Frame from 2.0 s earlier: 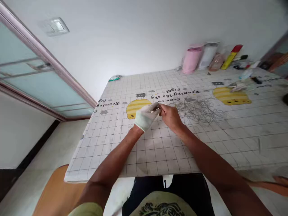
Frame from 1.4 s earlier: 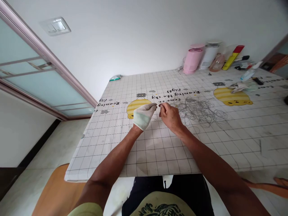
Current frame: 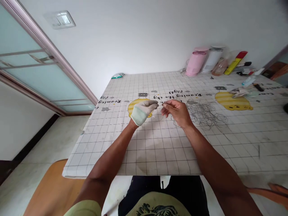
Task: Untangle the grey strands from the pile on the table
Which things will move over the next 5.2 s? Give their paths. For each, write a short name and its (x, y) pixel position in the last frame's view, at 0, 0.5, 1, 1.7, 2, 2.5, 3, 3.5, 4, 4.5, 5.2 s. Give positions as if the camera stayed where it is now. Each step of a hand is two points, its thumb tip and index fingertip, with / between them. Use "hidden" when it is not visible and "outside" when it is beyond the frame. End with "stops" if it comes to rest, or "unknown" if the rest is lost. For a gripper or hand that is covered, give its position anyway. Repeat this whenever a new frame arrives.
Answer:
thin grey strand: (161, 104) (167, 103) (167, 106) (158, 107) (168, 102) (167, 107) (167, 106) (162, 103) (161, 103) (163, 104) (163, 107)
left hand: (156, 104)/(158, 103) (159, 105)/(160, 109) (161, 111)/(162, 109) (156, 106)/(157, 112) (155, 102)/(148, 94) (164, 112)/(165, 114) (166, 113)/(162, 114) (156, 109)/(158, 109) (153, 106)/(156, 105) (156, 109)/(157, 115) (155, 115)/(153, 120)
right hand: (163, 104)/(163, 106) (172, 98)/(171, 101) (170, 100)/(170, 102) (160, 107)/(160, 109) (169, 101)/(168, 103) (171, 100)/(171, 103) (171, 100)/(171, 101) (167, 103)/(167, 101) (167, 103)/(165, 105) stops

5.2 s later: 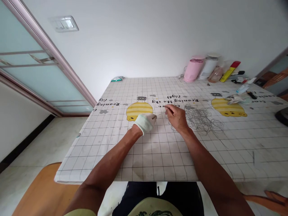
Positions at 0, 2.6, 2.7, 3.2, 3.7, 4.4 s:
left hand: (153, 120)/(151, 124) (152, 135)/(153, 130) (153, 134)/(153, 132) (152, 128)/(151, 132) stops
right hand: (167, 108)/(163, 109) (119, 90)/(121, 93) (132, 90)/(134, 91) (188, 106)/(187, 106) unknown

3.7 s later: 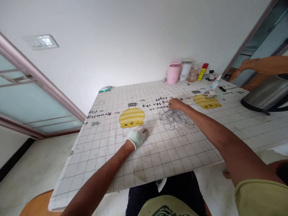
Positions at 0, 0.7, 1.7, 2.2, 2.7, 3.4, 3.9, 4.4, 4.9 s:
thin grey strand: hidden hidden (158, 112) (161, 111) (160, 112) (158, 114) (155, 113) (153, 112) (142, 114)
left hand: (146, 130)/(145, 134) (146, 130)/(145, 135) (155, 105)/(154, 109) (155, 110)/(156, 114) (156, 118)/(156, 117) (148, 111)/(150, 112) (149, 107)/(149, 110) (138, 107)/(138, 109) (139, 115)/(139, 117)

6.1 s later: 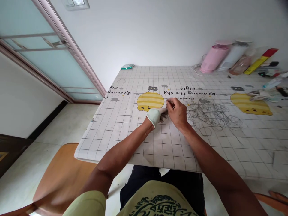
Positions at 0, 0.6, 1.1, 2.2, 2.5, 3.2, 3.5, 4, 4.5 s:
thin grey strand: (166, 103) (166, 105) (166, 102) (167, 108) (166, 106) (165, 105) (167, 104) (173, 103) (167, 105)
right hand: (168, 102)/(167, 103) (167, 105)/(166, 105) (172, 104)/(171, 104) (169, 105)/(168, 108) (168, 106)/(167, 109) (168, 104)/(168, 107) (172, 103)/(171, 106) (174, 102)/(174, 104) (172, 104)/(172, 105)

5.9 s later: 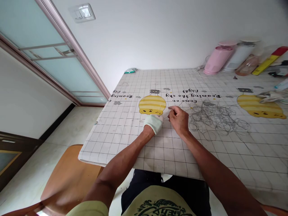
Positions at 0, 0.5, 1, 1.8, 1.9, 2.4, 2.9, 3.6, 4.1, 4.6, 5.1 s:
left hand: (165, 119)/(162, 119) (163, 114)/(164, 111) unknown

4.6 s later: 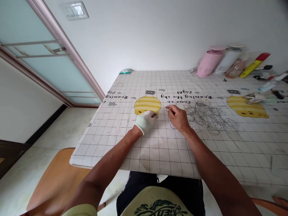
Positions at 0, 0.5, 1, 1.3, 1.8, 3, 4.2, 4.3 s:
left hand: (157, 115)/(156, 117) (158, 111)/(156, 118) (155, 110)/(154, 118) (154, 112)/(156, 117) (154, 112)/(155, 117) (152, 109)/(154, 117) (155, 119)/(154, 124) (155, 118)/(153, 124)
right hand: (168, 109)/(165, 109) (164, 113)/(161, 111) (164, 114)/(161, 112) (165, 112)/(163, 111) stops

